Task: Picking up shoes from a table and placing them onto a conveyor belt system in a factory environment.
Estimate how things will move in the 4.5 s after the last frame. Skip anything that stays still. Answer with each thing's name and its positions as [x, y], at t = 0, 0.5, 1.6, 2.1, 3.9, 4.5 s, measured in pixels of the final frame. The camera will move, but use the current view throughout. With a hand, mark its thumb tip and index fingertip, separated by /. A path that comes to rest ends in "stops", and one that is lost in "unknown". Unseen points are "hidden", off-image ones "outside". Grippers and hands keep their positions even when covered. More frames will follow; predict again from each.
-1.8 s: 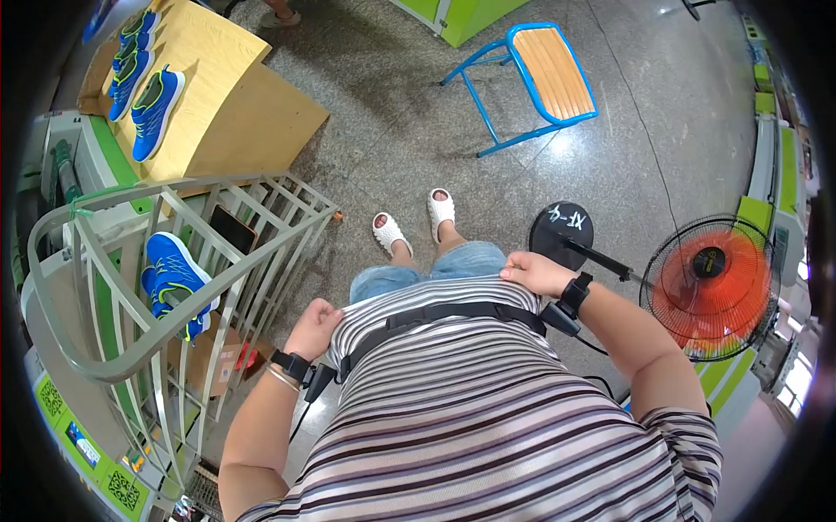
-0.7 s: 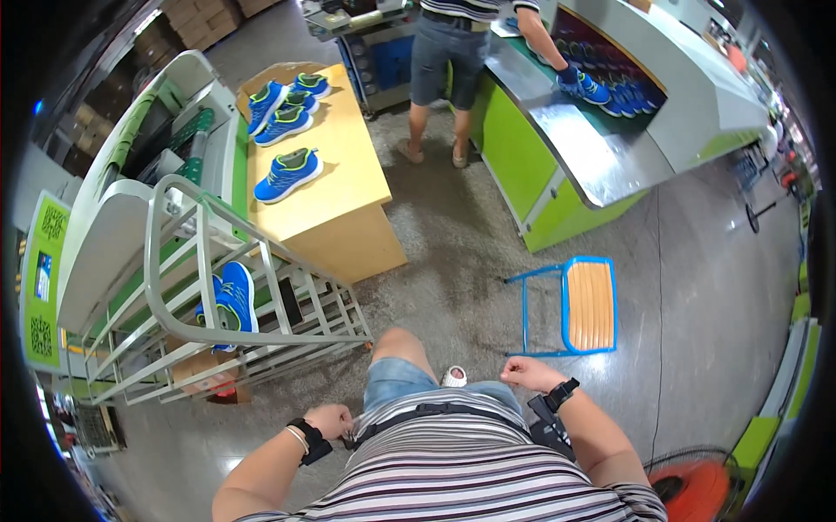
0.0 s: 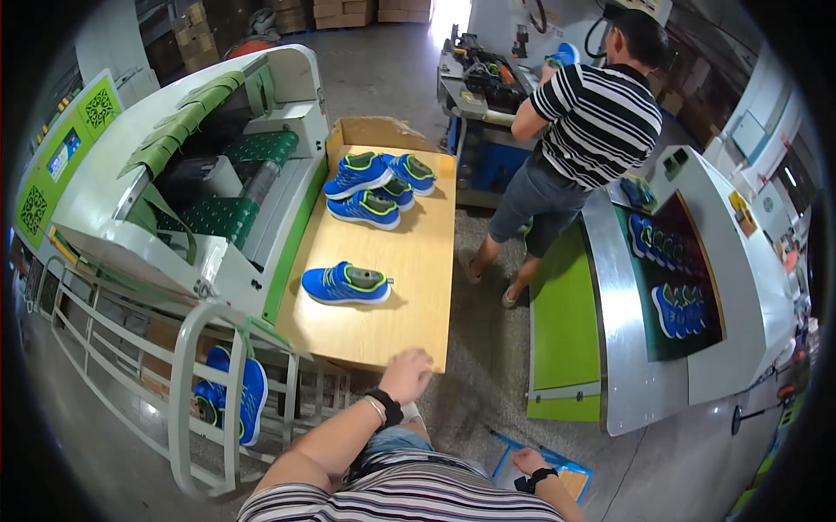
blue sneaker with lime trim: [346, 284] [344, 284] [342, 297] [343, 282] [180, 189] [180, 189]
blue sneaker with lime trim: [363, 210] [363, 210] [363, 210] [348, 242] [201, 157] [201, 157]
blue sneaker with lime trim: [358, 175] [358, 175] [355, 204] [358, 207] [334, 318] [333, 298]
blue sneaker with lime trim: [392, 194] [392, 194] [392, 194] [392, 194] [392, 194] [351, 263]
blue sneaker with lime trim: hidden hidden hidden [410, 147] [410, 147] [386, 190]
left hand: [430, 375]/[430, 362] [367, 274]/[350, 268] [367, 297]/[324, 313] [356, 281]/[324, 296] [349, 329]/[317, 350] [378, 260]/[344, 256]
right hand: [509, 460]/[513, 459] [477, 332]/[477, 332] [373, 227]/[367, 203] [366, 252]/[355, 231] [386, 197]/[382, 179] [403, 205]/[400, 195]

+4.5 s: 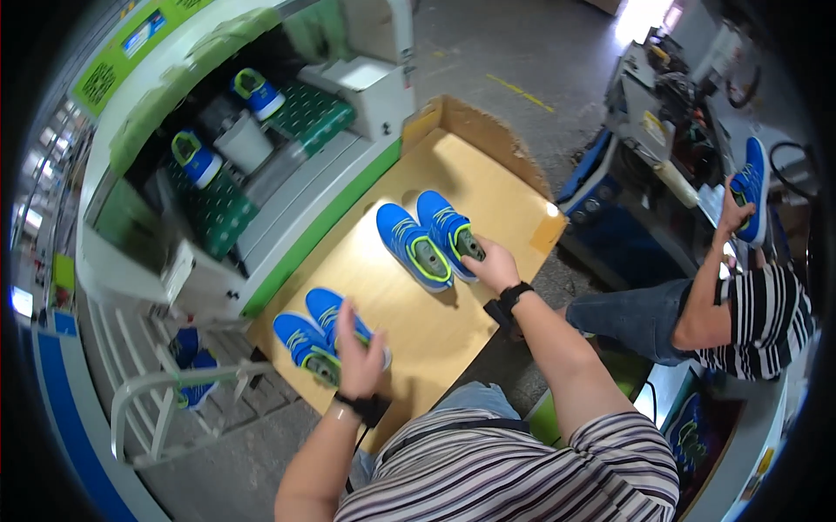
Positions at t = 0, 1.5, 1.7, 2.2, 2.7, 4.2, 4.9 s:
blue sneaker with lime trim: [307, 350] [307, 350] [307, 350] [307, 352] [299, 351] [196, 203] [196, 204]
blue sneaker with lime trim: [342, 325] [189, 185] stops
blue sneaker with lime trim: [414, 245] [414, 245] [414, 245] [414, 245] [414, 245] [414, 245] [382, 299]
blue sneaker with lime trim: [451, 234] [273, 98] [268, 107] stops
blue sneaker with lime trim: hidden [367, 212] [367, 212] [358, 222] [341, 311] [259, 129] [257, 132]
left hand: [380, 332]/[345, 304] [289, 334]/[282, 315] [281, 391]/[276, 379] [326, 387]/[305, 373] [351, 364]/[312, 345] [221, 199]/[182, 196] [249, 265]/[226, 253]
right hand: [466, 260]/[472, 240] [286, 104]/[292, 72] [327, 117]/[336, 108] [372, 208]/[395, 179] [381, 362]/[356, 326] [308, 150]/[315, 105] [365, 339]/[353, 314]

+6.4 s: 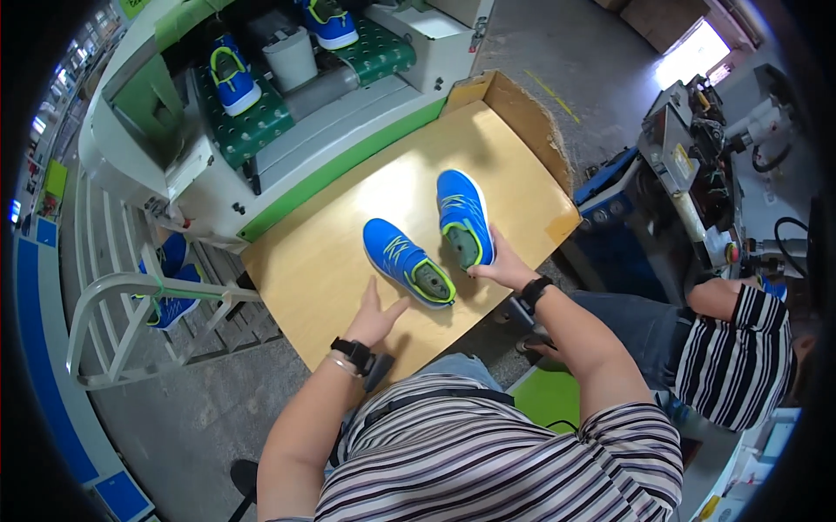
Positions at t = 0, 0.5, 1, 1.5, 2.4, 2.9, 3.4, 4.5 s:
blue sneaker with lime trim: [408, 262] [396, 258] [281, 163] [249, 102] [210, 77] stops
blue sneaker with lime trim: [464, 219] [461, 231] [372, 111] [357, 32] [318, 9] stops
blue sneaker with lime trim: hidden hidden [597, 154] [597, 154] [342, 279] [373, 281] [381, 272] [381, 272]
left hand: [406, 303]/[370, 282] [425, 279]/[365, 267] [278, 198]/[252, 155] [253, 91]/[217, 84] [355, 353]/[315, 318] unknown
right hand: [476, 266]/[498, 213] [452, 262]/[487, 232] [396, 127]/[418, 93] [361, 37]/[394, 6] [370, 307]/[366, 266] [413, 332]/[427, 300] [470, 424]/[473, 418] [464, 429]/[464, 432]

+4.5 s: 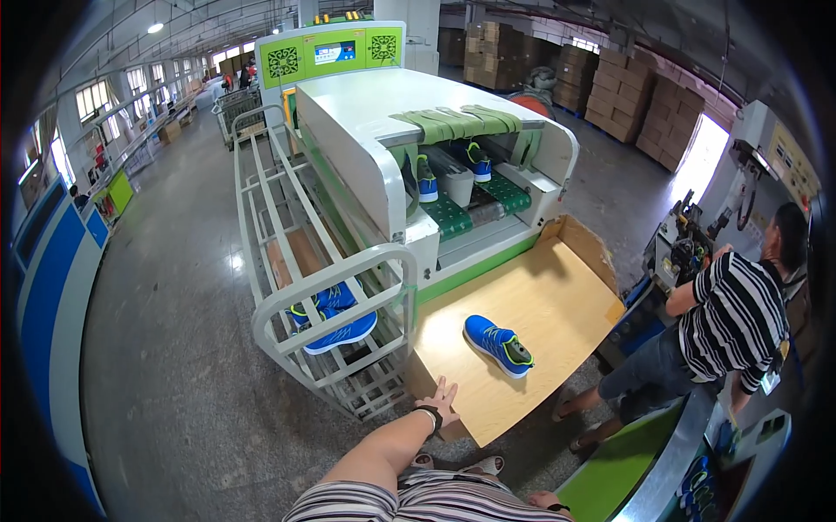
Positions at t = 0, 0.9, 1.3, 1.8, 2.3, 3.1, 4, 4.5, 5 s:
left hand: [458, 415]/[456, 385] [447, 417]/[455, 386] [441, 413]/[455, 386] stops
right hand: [531, 495]/[529, 501] [526, 499]/[525, 500] [524, 499]/[521, 503] [522, 499]/[522, 501] [523, 500]/[522, 502] [522, 499]/[520, 500] [516, 497]/[516, 501] [515, 502]/[515, 503] [560, 451]/[559, 449]

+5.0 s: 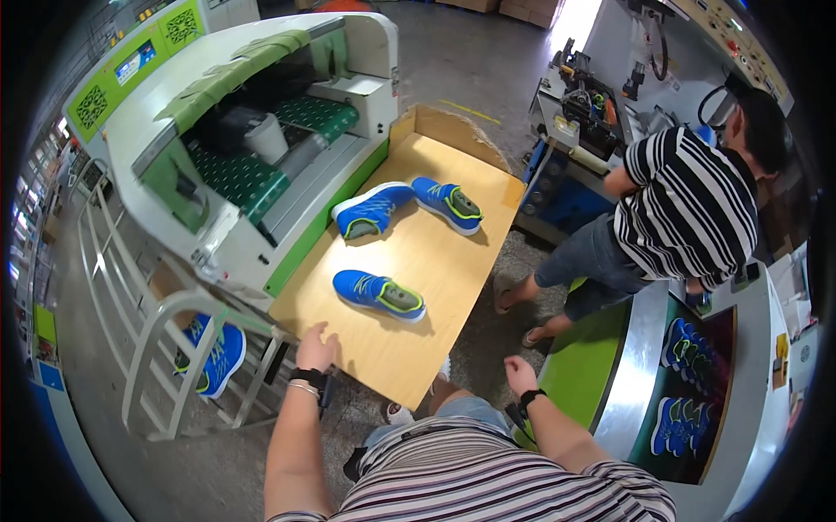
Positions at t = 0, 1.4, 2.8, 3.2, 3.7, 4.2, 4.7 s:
blue sneaker with lime trim: [379, 295] [379, 295] [379, 295] [379, 295] [379, 295] [382, 292] [351, 181]
blue sneaker with lime trim: [371, 211] [294, 183] [235, 158] stops
blue sneaker with lime trim: [445, 205] [363, 116] [292, 97] stops
blue sneaker with lime trim: hidden hidden [394, 203] [394, 203] [432, 210] [362, 138] [255, 166]
left hand: [339, 336]/[328, 324] [284, 209]/[312, 204] [363, 334]/[339, 314] [362, 332]/[338, 312] [429, 262]/[398, 232] [355, 195]/[342, 191] [273, 197]/[235, 208]
right hand: [508, 364]/[507, 361] [393, 138]/[395, 129] [429, 288]/[419, 263] [429, 290]/[419, 266] [455, 314]/[448, 296] [401, 319]/[392, 284] [376, 192]/[380, 173]

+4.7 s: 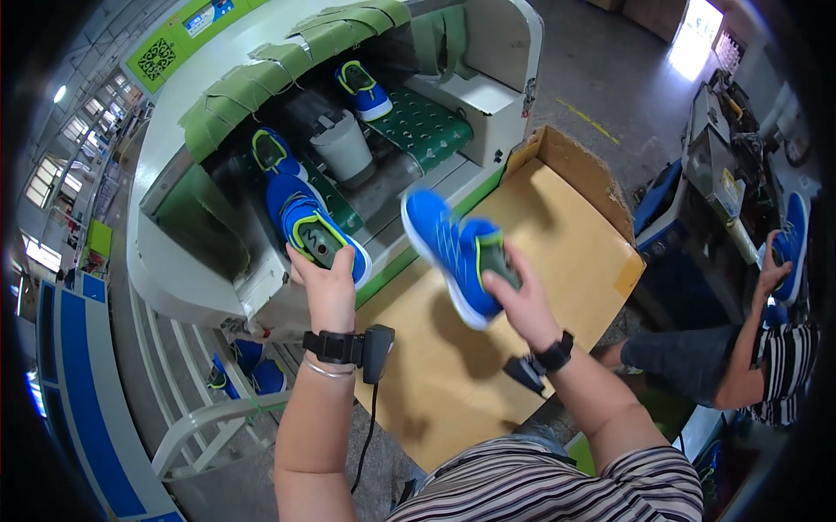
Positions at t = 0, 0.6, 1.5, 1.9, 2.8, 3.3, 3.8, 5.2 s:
blue sneaker with lime trim: [456, 257] [413, 130] [413, 130] [413, 130] hidden hidden hidden hidden
blue sneaker with lime trim: [315, 228] [308, 222] [294, 198] [294, 198] hidden hidden hidden hidden
blue sneaker with lime trim: [788, 248] [788, 248] [506, 314] [449, 397] [455, 352] stops
left hand: [346, 248]/[295, 243] [326, 244]/[283, 238] [425, 421]/[385, 381] [424, 422]/[385, 376] [420, 399]/[397, 347] [421, 396]/[399, 346] unknown
right hand: [485, 277]/[496, 240] [404, 241]/[407, 207] [490, 329]/[509, 291] [451, 404]/[458, 366] [492, 516]/[494, 512] [498, 506]/[500, 503] stops

